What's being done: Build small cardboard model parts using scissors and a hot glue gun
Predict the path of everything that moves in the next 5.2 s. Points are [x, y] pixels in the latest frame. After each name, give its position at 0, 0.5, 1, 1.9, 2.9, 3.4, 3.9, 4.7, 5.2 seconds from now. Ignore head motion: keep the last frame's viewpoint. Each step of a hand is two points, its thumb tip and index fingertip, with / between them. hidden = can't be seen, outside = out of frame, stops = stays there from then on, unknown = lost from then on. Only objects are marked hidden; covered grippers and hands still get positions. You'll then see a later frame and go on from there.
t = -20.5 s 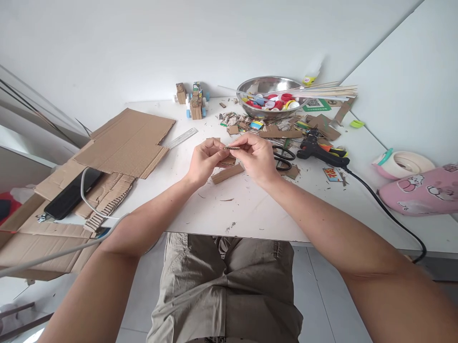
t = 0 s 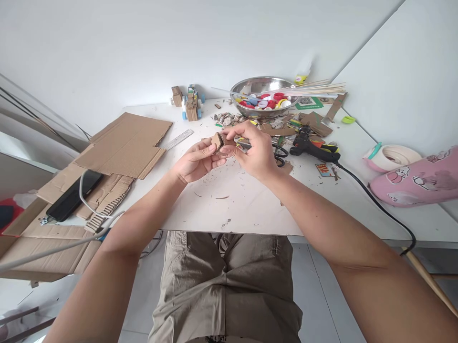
left hand: [223, 145]/[223, 140] [221, 138]/[223, 141] [219, 135]/[223, 129] [210, 135]/[217, 128] [214, 137]/[215, 122] [218, 141]/[207, 132] [222, 140]/[210, 136] [215, 139]/[207, 135] [213, 140]/[207, 132]

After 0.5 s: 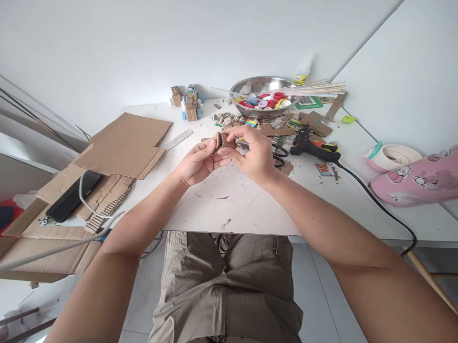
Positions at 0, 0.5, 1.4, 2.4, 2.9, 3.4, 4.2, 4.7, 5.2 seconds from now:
left hand: [221, 138]/[223, 141] [219, 135]/[222, 129] [210, 135]/[217, 128] [214, 137]/[215, 122] [218, 141]/[206, 132] [222, 140]/[210, 136] [215, 139]/[207, 135] [213, 140]/[207, 132] [217, 143]/[210, 135]
right hand: [208, 153]/[218, 143] [218, 148]/[220, 143] [216, 148]/[223, 146] [217, 147]/[225, 144] [216, 151]/[223, 144] [212, 153]/[221, 141] [213, 151]/[219, 142] [213, 148]/[220, 144] [215, 148]/[223, 143]

